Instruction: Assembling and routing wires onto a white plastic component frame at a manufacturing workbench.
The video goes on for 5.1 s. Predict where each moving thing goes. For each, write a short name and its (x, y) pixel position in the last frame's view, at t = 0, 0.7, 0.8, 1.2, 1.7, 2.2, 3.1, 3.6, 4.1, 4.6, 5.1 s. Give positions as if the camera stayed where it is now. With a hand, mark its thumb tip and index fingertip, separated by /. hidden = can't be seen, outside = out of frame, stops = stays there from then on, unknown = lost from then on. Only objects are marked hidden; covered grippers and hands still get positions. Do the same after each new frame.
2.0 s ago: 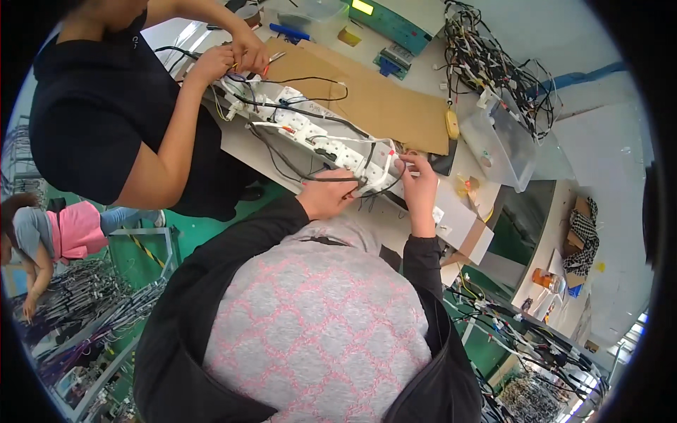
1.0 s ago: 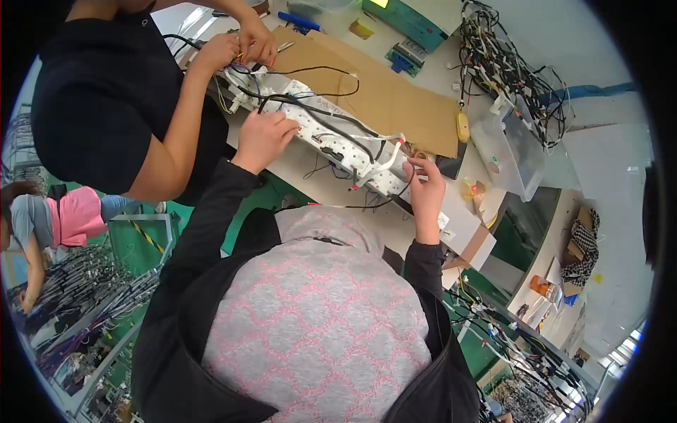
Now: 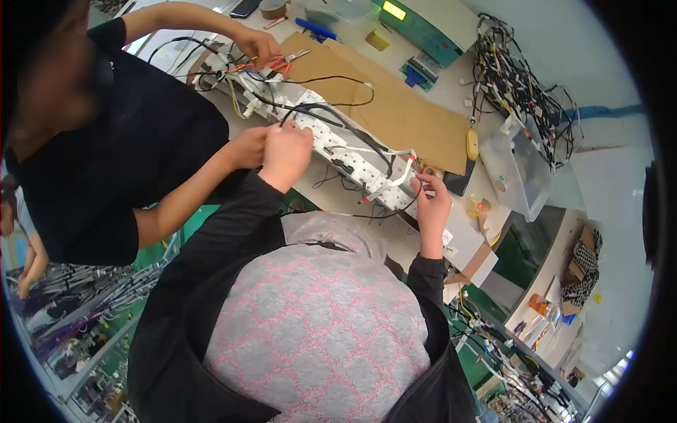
black and white wire harness: (350, 129) (335, 124) (336, 125) (327, 120) (339, 120) (340, 126) (345, 124) (334, 120) (344, 119) (349, 123) (349, 123)
left hand: (299, 145)/(298, 143) (275, 161)/(278, 157) (277, 164)/(279, 160) (254, 146)/(256, 144) (271, 116)/(262, 116) (251, 102)/(258, 113) (285, 146)/(276, 131) (293, 140)/(291, 121) (307, 165)/(327, 152) (279, 146)/(294, 117) (354, 202)/(359, 185)

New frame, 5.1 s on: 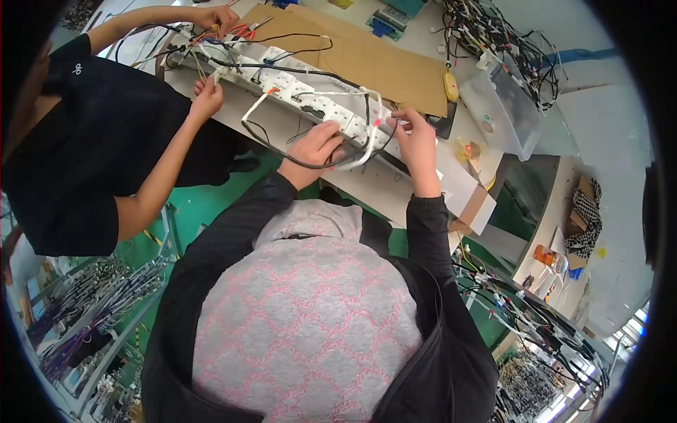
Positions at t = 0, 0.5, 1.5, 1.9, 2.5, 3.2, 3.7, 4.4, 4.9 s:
black and white wire harness: (320, 73) (330, 78) (322, 78) (324, 79) (322, 80) (300, 78) (302, 78) (295, 78) (305, 89)
left hand: (334, 153)/(337, 133) (360, 114)/(358, 110) (343, 156)/(334, 154) (327, 142)/(339, 126) (335, 153)/(349, 131) (348, 154)/(365, 138) (293, 207)/(297, 186) (405, 122)/(401, 117) (397, 121)/(386, 121)

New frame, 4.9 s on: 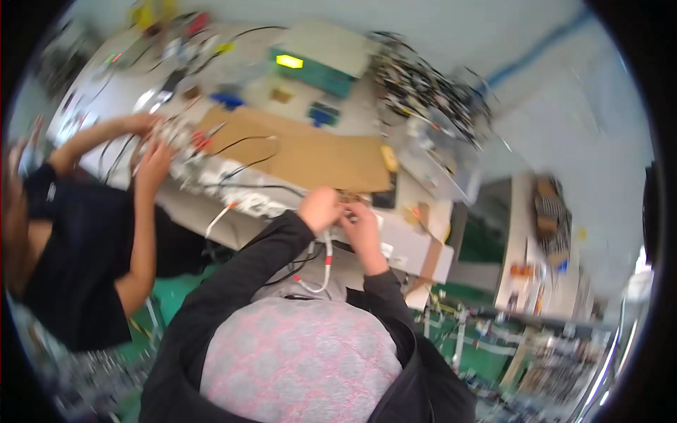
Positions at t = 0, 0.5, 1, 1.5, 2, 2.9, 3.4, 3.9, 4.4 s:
black and white wire harness: (273, 188) (288, 183) (290, 181) (278, 183) (285, 182) stops
yellow cake in plastic wrapper: (389, 159) (389, 159) (400, 160) (342, 345) (325, 369) (312, 389) (357, 390) (348, 264) (322, 402)
right hand: (352, 218)/(356, 208) (413, 202)/(417, 199) (390, 156)/(395, 153) (391, 371)/(383, 370) (382, 409)/(379, 418) (373, 418)/(368, 409) (421, 379)/(389, 374) (402, 201)/(376, 178) (410, 411)/(411, 407)

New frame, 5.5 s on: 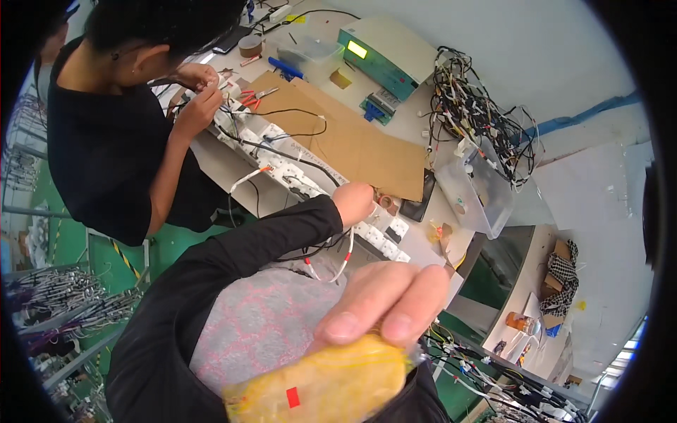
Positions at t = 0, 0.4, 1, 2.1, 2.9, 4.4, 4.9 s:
black and white wire harness: (307, 163) (308, 163) (306, 162) (306, 160) (305, 160) (330, 168) (330, 168)
yellow cake in plastic wrapper: (319, 386) (335, 388) (289, 332) (285, 332) (286, 327) (365, 270) (410, 189)
left hand: (370, 205)/(363, 205) (372, 206)/(364, 206) (370, 206)/(364, 205) (372, 205)/(364, 205) (372, 204)/(365, 205) (403, 307)/(432, 286) (405, 312)/(411, 299)
right hand: (385, 341)/(402, 332) (402, 373)/(417, 349) (364, 281)/(348, 265) (373, 288)/(354, 262) (371, 287)/(357, 259) (426, 282)/(425, 269) (425, 190)/(421, 188)

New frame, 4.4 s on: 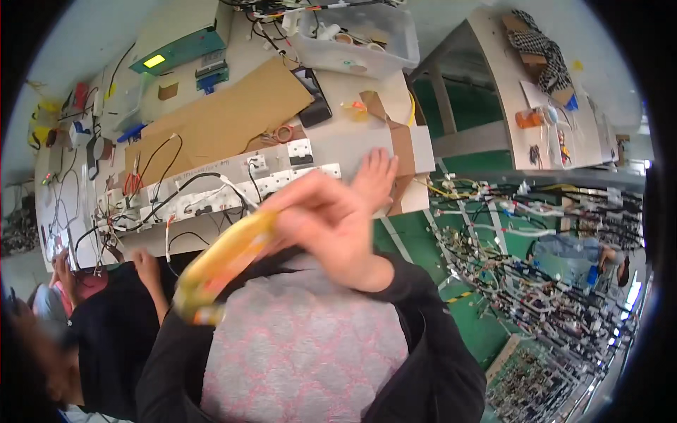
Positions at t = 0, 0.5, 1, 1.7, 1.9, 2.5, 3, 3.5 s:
black and white wire harness: (203, 176) (203, 176) (187, 193) (195, 215) (191, 203) (223, 318) (266, 306) (328, 367)
yellow cake in plastic wrapper: (224, 264) (283, 100) (255, 111) stops
left hand: (387, 195)/(391, 153) (390, 200)/(386, 182) (176, 218)/(158, 217) (164, 257)/(145, 247) (163, 193)/(148, 186) (124, 321)/(123, 318) (239, 333)/(228, 332) (300, 353)/(304, 333)
right hand: (267, 228)/(255, 214) (295, 86)/(295, 87) (303, 202)/(295, 195) (252, 202)/(259, 193) (210, 201)/(221, 210) (349, 280)/(357, 291) (361, 264)/(371, 246) (352, 380)/(353, 375)

